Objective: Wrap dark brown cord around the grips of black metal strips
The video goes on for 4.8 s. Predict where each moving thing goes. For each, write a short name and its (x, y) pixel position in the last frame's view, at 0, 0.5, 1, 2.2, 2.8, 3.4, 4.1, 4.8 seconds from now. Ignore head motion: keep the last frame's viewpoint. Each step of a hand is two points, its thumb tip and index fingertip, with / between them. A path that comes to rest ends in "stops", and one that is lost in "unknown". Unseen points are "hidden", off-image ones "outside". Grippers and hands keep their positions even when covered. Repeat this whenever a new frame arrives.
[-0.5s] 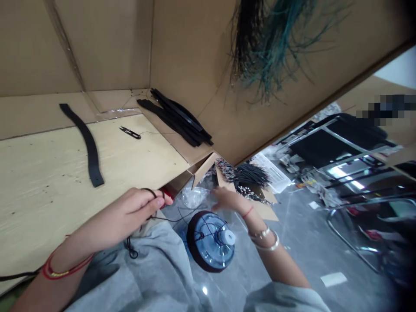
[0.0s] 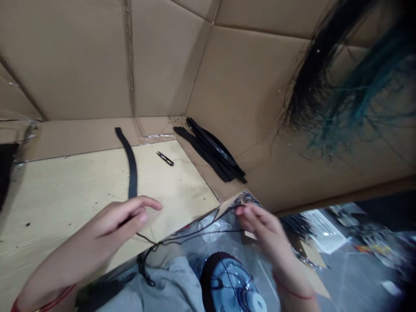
curved black metal strip: (131, 160) (131, 160) (131, 160) (112, 132) (101, 127) (84, 117) (132, 123) (137, 128)
dark brown cord: (192, 233) (134, 239) (151, 158) (161, 125) (162, 126) (148, 130) (149, 133) (168, 137)
left hand: (150, 215)/(160, 208) (86, 225)/(108, 226) (69, 128)/(77, 136) (117, 98)/(115, 115) (97, 84)/(106, 104) (107, 103)/(104, 114) (137, 107)/(144, 107) (139, 116)/(149, 117)
right hand: (242, 209)/(235, 214) (189, 227)/(184, 178) (135, 121)/(136, 136) (146, 104)/(149, 114) (147, 102)/(151, 113) (137, 101)/(139, 108) (136, 99)/(136, 107) (146, 112)/(146, 120)

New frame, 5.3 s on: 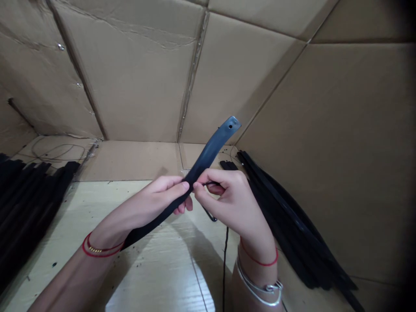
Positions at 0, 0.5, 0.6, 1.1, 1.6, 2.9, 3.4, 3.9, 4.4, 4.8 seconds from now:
curved black metal strip: (180, 198) (177, 188) (180, 184) (214, 238) (168, 199) (151, 185) (189, 211) (193, 235) (160, 177) (133, 165)
dark brown cord: (227, 236) (221, 219) (218, 214) (221, 198) (224, 205) (186, 204) (208, 208) (216, 199) (193, 188) (170, 186)
left hand: (193, 182)/(192, 201) (187, 172)/(183, 161) (186, 171)/(181, 163) (219, 240)/(214, 258) (169, 200)/(161, 212) (153, 176)/(167, 170) (194, 197)/(184, 226) (199, 236)/(207, 232) (170, 172)/(171, 176) (141, 152)/(147, 152)
right hand: (195, 184)/(196, 196) (190, 180)/(197, 191) (191, 183)/(195, 190) (215, 183)/(222, 181) (232, 184)/(236, 185) (177, 168)/(187, 176) (180, 171)/(192, 175) (222, 179)/(234, 179) (200, 196)/(223, 219) (182, 197)/(207, 213)

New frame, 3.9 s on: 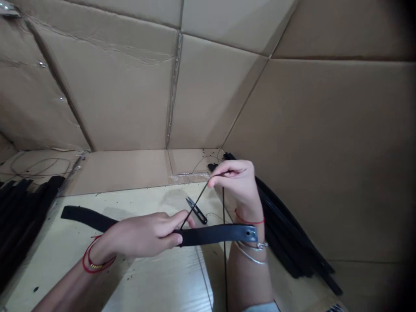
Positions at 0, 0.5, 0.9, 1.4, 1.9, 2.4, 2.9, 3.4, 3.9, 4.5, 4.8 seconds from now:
curved black metal strip: (179, 237) (145, 183) (116, 173) (146, 193) (140, 187) (139, 184) (142, 184) (155, 178) (156, 179) (159, 177) (156, 181)
dark brown cord: (198, 199) (175, 191) (153, 191) (175, 184) (175, 219) (173, 241) (171, 232) (171, 230) (169, 236) (174, 228) (177, 227)
left hand: (183, 236)/(192, 232) (155, 178)/(157, 181) (124, 161)/(130, 161) (158, 179)/(159, 166) (149, 173)/(148, 174) (147, 172)/(143, 171) (147, 169)/(148, 184) (159, 177)/(152, 174) (150, 173)/(150, 180) (160, 180)/(157, 185) (167, 186)/(159, 171)
right hand: (202, 180)/(213, 180) (178, 197)/(199, 217) (165, 201)/(188, 214) (197, 153)/(198, 145) (214, 173)/(223, 193) (145, 180)/(148, 193) (152, 174)/(148, 191) (164, 170)/(162, 184) (164, 173)/(159, 187) (167, 169)/(163, 183) (168, 169)/(167, 185)

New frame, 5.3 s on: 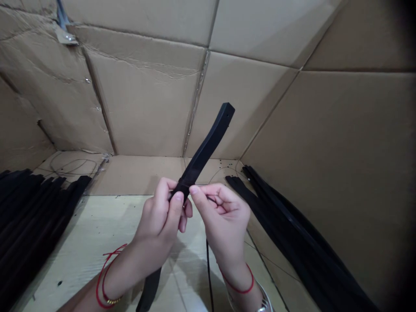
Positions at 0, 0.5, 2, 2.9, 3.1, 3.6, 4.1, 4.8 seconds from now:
curved black metal strip: (179, 196) (185, 197) (176, 207) (182, 194) (178, 192) (186, 200) (184, 208) (184, 195)
dark brown cord: (207, 247) (213, 251) (215, 246) (213, 244) (207, 245) (214, 246) (222, 248) (212, 248)
left hand: (181, 188)/(183, 196) (188, 189)/(190, 197) (175, 181)/(185, 219) (189, 192)/(187, 194) (183, 187)/(179, 198) (196, 196)/(194, 203) (183, 191)/(197, 228) (190, 192)/(188, 193)
right hand: (192, 185)/(193, 198) (196, 187)/(195, 191) (184, 191)/(177, 192) (191, 185)/(194, 186) (192, 185)/(191, 186) (194, 185)/(190, 177) (199, 188)/(197, 196) (193, 186)/(187, 182)

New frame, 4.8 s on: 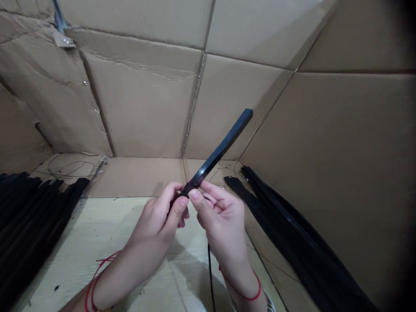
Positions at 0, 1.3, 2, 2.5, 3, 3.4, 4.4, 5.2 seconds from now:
curved black metal strip: (181, 197) (182, 208) (182, 203) (176, 200) (175, 201) (177, 207) (185, 202) (183, 212)
dark brown cord: (209, 250) (229, 250) (218, 254) (211, 253) (214, 253) (213, 253) (222, 255) (211, 247)
left hand: (187, 194)/(185, 194) (181, 195)/(192, 219) (190, 202)/(186, 190) (175, 188)/(172, 206) (173, 189)/(167, 207) (177, 189)/(187, 200) (190, 193)/(191, 208) (185, 198)/(192, 224)
right hand: (189, 187)/(184, 183) (201, 191)/(187, 190) (192, 191)/(181, 189) (188, 189)/(180, 185) (190, 193)/(185, 199) (191, 196)/(186, 187) (191, 190)/(183, 188) (192, 197)/(177, 206)

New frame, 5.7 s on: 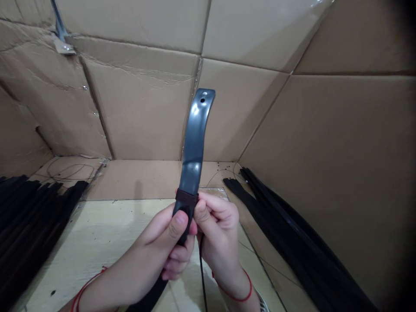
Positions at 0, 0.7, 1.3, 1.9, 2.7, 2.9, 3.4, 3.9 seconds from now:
curved black metal strip: (184, 212) (179, 211) (170, 202) (176, 206) (172, 214) (171, 214) (177, 218) (172, 202)
dark brown cord: (201, 251) (207, 245) (189, 259) (197, 253) (202, 270) (199, 270) (209, 246) (202, 257)
left hand: (187, 206)/(190, 232) (180, 198)/(195, 220) (173, 192)/(178, 216) (178, 187)/(178, 218) (172, 190)/(182, 222) (169, 191)/(181, 237) (175, 195)/(188, 226) (180, 201)/(176, 210)
right hand: (191, 196)/(182, 219) (185, 195)/(174, 191) (178, 196)/(171, 209) (180, 200)/(171, 202) (182, 199)/(177, 195) (183, 199)/(179, 195) (185, 205)/(171, 204) (183, 194)/(170, 184)

